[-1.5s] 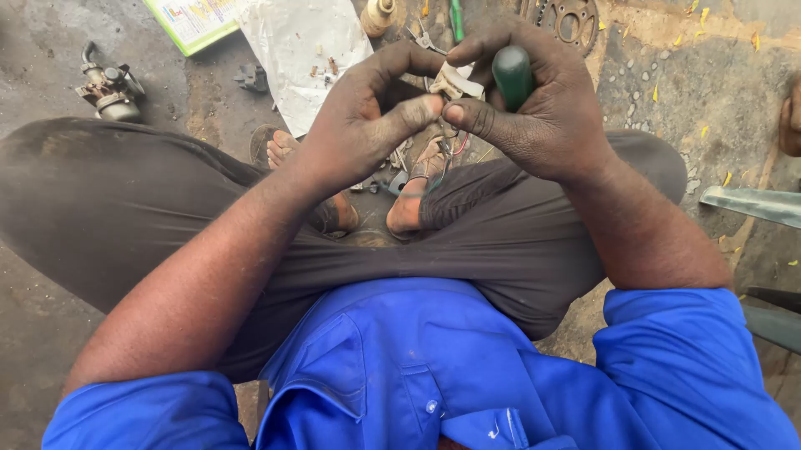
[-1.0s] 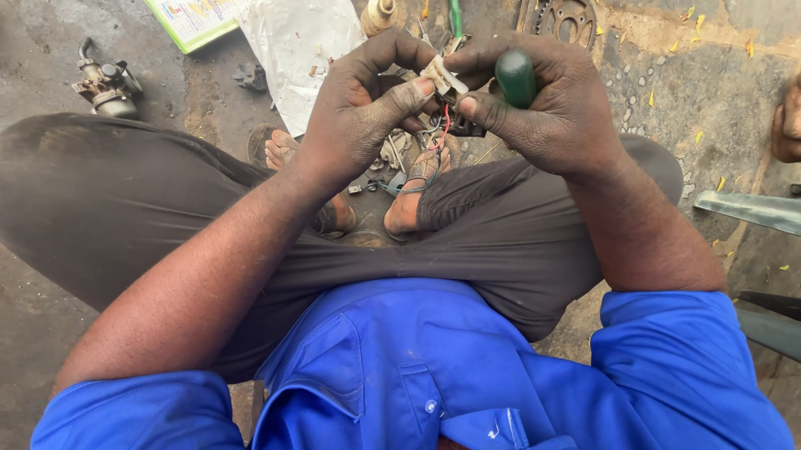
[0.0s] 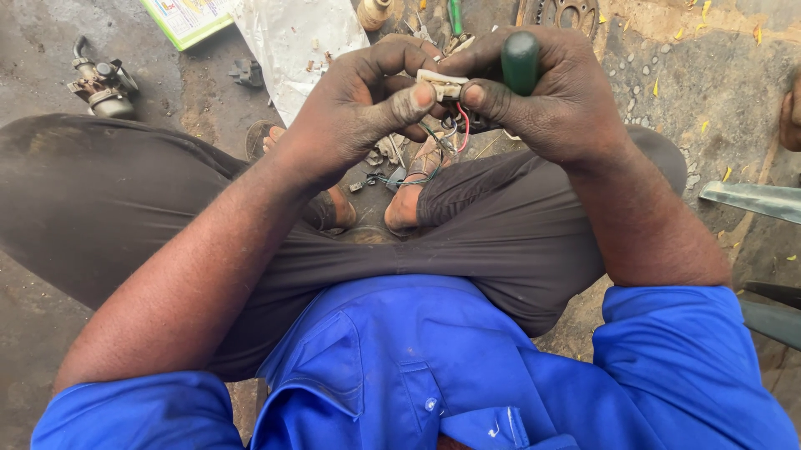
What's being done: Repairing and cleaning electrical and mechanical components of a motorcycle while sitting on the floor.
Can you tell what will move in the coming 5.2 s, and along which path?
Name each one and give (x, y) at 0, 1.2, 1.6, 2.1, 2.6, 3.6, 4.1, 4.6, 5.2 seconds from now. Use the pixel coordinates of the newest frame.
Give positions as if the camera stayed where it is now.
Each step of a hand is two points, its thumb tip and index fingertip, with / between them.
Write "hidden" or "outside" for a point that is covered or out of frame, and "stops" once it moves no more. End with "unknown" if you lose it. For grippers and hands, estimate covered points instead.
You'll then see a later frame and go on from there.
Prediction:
wired handlebar switch assembly: (444, 95) (439, 95) (418, 70) (424, 69) (427, 83) (397, 98) (412, 113) (414, 120) (428, 81)
large green-handled screwdriver: (519, 61) (502, 60) (472, 58) (475, 60) (456, 68) (440, 95) (445, 104) (434, 140) (455, 104)
left hand: (427, 98)/(443, 76) (414, 73)/(438, 80) (389, 48)/(405, 38) (414, 72)/(421, 34) (417, 65)/(426, 67) (372, 38)/(396, 53) (360, 48)/(392, 52) (320, 9)/(327, 25) (294, 55)/(298, 60)
right hand: (461, 97)/(450, 74) (457, 92)/(450, 67) (425, 88)/(436, 57) (433, 79)/(437, 59) (413, 108)/(426, 56) (386, 128)/(430, 95) (407, 135)/(429, 98) (442, 156)/(427, 128) (463, 120)/(452, 83)

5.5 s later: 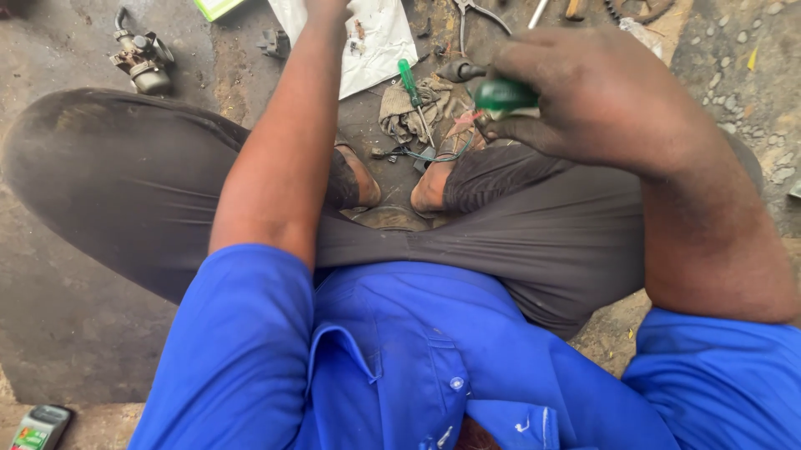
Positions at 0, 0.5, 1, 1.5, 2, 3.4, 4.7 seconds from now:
wired handlebar switch assembly: (473, 90) (494, 154) (476, 154) (459, 94) (444, 85) (447, 96) (445, 168)
large green-handled screwdriver: (503, 96) (555, 85) (536, 87) (553, 77) (523, 59) (514, 25) (480, 108)
right hand: (504, 122)/(504, 84) (537, 179)/(507, 126) (497, 168)/(493, 124) (489, 144)/(505, 92) (468, 112)/(492, 71) (462, 85)/(462, 59) (455, 172)/(455, 143)

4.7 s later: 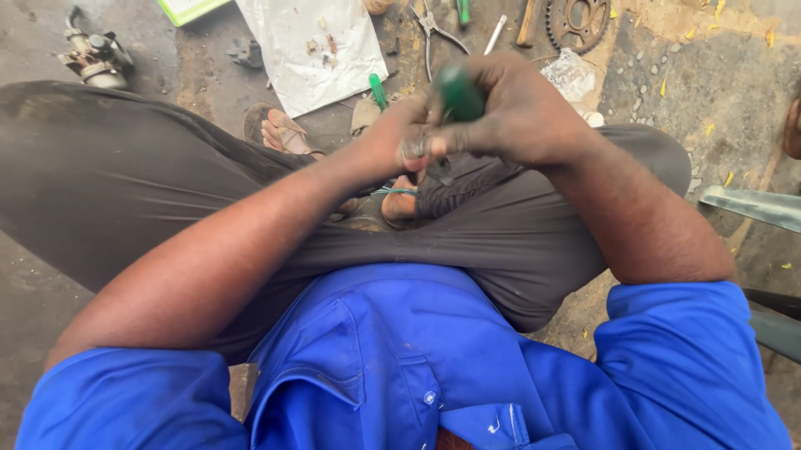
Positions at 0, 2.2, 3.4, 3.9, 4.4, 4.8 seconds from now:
wired handlebar switch assembly: (425, 153) (355, 69) (402, 65) (385, 89) (408, 94) (410, 90)
large green-handled screwdriver: (458, 94) (470, 81) stops
flat metal file: hidden hidden (379, 30) outside (428, 19) (419, 16)
left hand: (448, 124)/(443, 108) (332, 29)/(343, 40) (390, 40)/(398, 41) (398, 65)/(403, 53) (407, 73)/(414, 52) (409, 78)/(417, 63)
right hand: (434, 144)/(435, 118) (429, 107)/(421, 100) (402, 88)/(408, 93) (493, 48)/(487, 41) (444, 78)/(441, 23) (437, 72)/(445, 4)

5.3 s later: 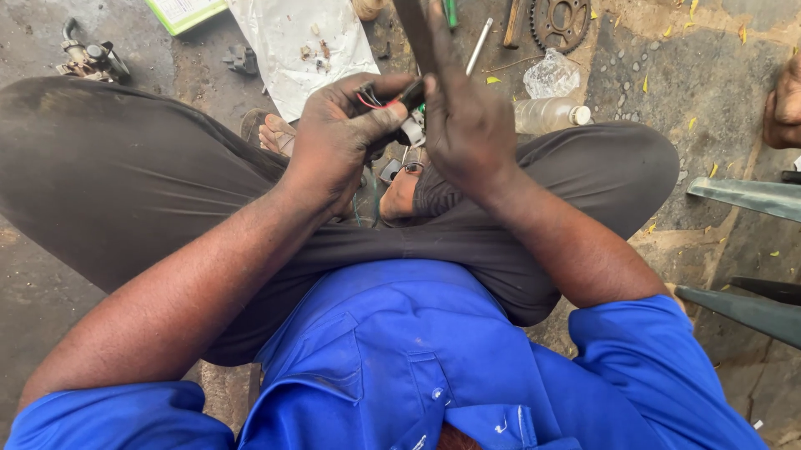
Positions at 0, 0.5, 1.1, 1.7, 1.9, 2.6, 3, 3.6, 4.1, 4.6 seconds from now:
flat metal file: (418, 35) (401, 48) (399, 57) (401, 65) (414, 63) (425, 65) (394, 69) (409, 68) (399, 72) (408, 74)
left hand: (394, 108)/(401, 85) (392, 100)/(396, 82) stops
right hand: (419, 87)/(435, 19) (416, 101)/(428, 31) (422, 101)/(439, 42) (422, 103)/(430, 39) (422, 107)/(430, 49) (422, 104)/(435, 50) (419, 104)/(433, 49) (423, 100)/(435, 50) (418, 104)/(430, 50) (420, 101)/(428, 50)

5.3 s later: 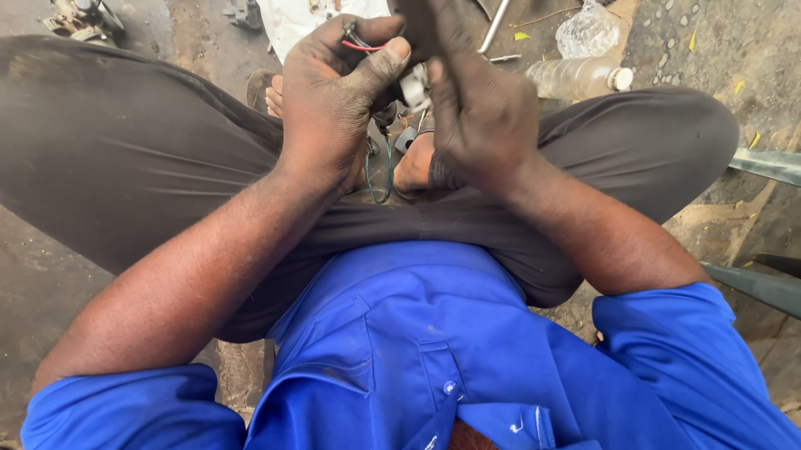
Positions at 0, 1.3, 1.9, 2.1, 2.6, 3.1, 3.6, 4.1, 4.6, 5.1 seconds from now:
wired handlebar switch assembly: (403, 72) (397, 90) (390, 97) (395, 89) (398, 98) (400, 92) (402, 89) (401, 86) (402, 88) (402, 95)
flat metal file: (421, 25) (431, 34) (426, 35) (425, 37) (432, 41) (415, 38) (417, 32) (434, 30) (441, 33) (420, 38)
left hand: (401, 44)/(403, 28) (401, 47)/(405, 50) (381, 38)/(404, 65) (384, 41)/(400, 55) (406, 68)/(413, 62) (404, 68)/(407, 61) (404, 65)/(406, 57) (403, 54)/(403, 47) (403, 55)/(403, 49) (405, 64)/(403, 56)
right hand: (439, 59)/outside (449, 58)/(442, 9) (451, 69)/(441, 20) (446, 69)/(440, 12) (451, 72)/(453, 10) (442, 79)/(445, 19) (437, 71)/(438, 7) (446, 68)/(454, 4) (451, 69)/(458, 4) (439, 74)/(445, 9)

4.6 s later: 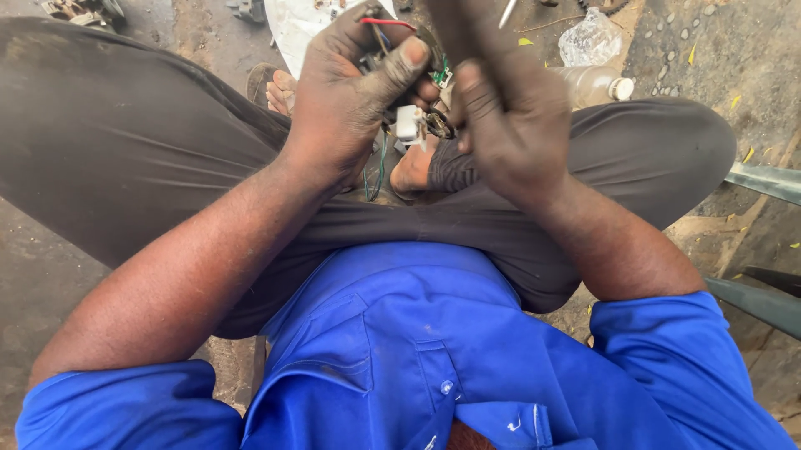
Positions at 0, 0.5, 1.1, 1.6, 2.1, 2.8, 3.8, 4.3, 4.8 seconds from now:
wired handlebar switch assembly: (413, 82) (413, 90) (409, 85) (406, 78) (410, 86) (410, 92) (392, 126) (395, 126) (390, 118)
flat metal file: (456, 27) (434, 32) (435, 30) (436, 31) (449, 29) (428, 38) (403, 46) (401, 39) (408, 27)
left hand: (417, 49)/(416, 43) (418, 58)/(416, 50) (416, 56)/(416, 51) (411, 50)/(410, 45) (413, 49)/(414, 44) (411, 64)/(416, 53) (415, 78)/(431, 78) (424, 87)/(436, 80) (417, 67)/(428, 78)
right hand: (464, 65)/outside (452, 70)/(461, 3) (449, 70)/(452, 4) (450, 68)/(458, 4) (464, 59)/outside (462, 89)/(463, 26) (457, 96)/(458, 36) (447, 77)/(450, 15) (448, 82)/(452, 12)

